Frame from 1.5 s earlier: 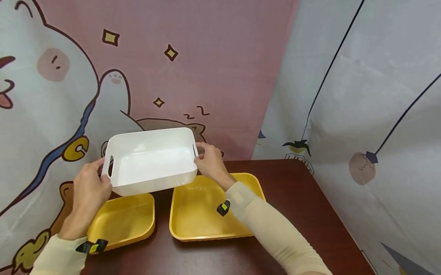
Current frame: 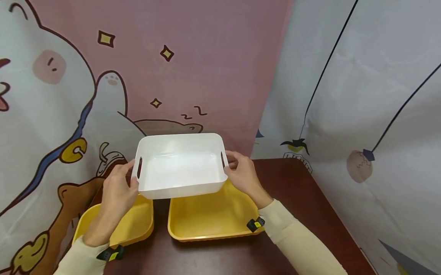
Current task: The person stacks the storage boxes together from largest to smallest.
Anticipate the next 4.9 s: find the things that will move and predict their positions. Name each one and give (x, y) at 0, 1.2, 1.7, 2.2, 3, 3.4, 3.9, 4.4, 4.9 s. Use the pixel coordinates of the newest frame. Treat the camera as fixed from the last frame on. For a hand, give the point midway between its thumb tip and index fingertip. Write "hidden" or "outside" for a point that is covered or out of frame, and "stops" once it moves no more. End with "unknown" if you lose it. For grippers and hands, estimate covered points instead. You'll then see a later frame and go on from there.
white storage box with handles: (181, 166) (206, 176) (211, 182) (213, 187) (213, 192) (214, 194) stops
left hand: (138, 170) (164, 177) (171, 181) (173, 184) (174, 191) (175, 192) (176, 194) stops
right hand: (230, 160) (254, 169) (257, 172) (259, 175) (260, 180) (261, 182) (261, 183) stops

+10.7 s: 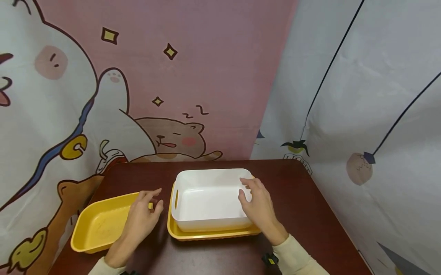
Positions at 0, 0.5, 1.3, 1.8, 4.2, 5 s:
left hand: (165, 197) (153, 201) (136, 203) (124, 202) (83, 219) (82, 218)
right hand: (245, 186) (224, 191) (190, 197) (171, 201) (152, 211) (152, 211)

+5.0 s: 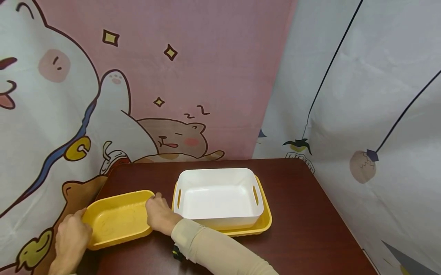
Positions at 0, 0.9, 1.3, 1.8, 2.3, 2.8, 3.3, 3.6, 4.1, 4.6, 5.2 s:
small yellow storage box: (118, 219) (115, 213) (115, 211) (116, 205) (121, 199) (125, 197) (132, 194) (136, 192) (143, 191) (152, 189) (161, 188)
left hand: (86, 218) (80, 213) (80, 209) (80, 202) (84, 196) (87, 194) (95, 191) (99, 188) (108, 186) (118, 184) (128, 182)
right hand: (155, 211) (152, 203) (153, 199) (157, 193) (161, 188) (165, 185) (172, 181) (176, 179) (183, 177) (191, 176) (198, 175)

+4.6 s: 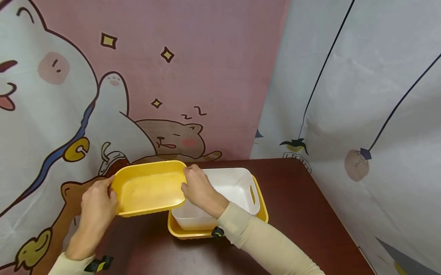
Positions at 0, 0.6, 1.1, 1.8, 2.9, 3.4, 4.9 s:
small yellow storage box: (150, 188) (158, 187) (167, 185) (180, 183) (197, 180) (204, 180) (211, 184)
left hand: (116, 184) (126, 181) (137, 179) (150, 175) (168, 171) (175, 173) (183, 178)
right hand: (188, 176) (195, 175) (204, 173) (216, 169) (231, 167) (238, 166) (243, 170)

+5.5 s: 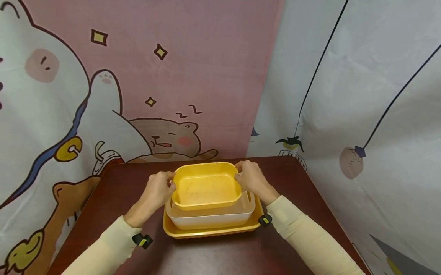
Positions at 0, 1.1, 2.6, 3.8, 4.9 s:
small yellow storage box: (207, 186) (208, 189) (208, 193) (209, 196) hidden
left hand: (179, 180) (182, 187) (183, 191) (190, 192) unknown
right hand: (239, 172) (238, 176) (238, 184) (237, 187) unknown

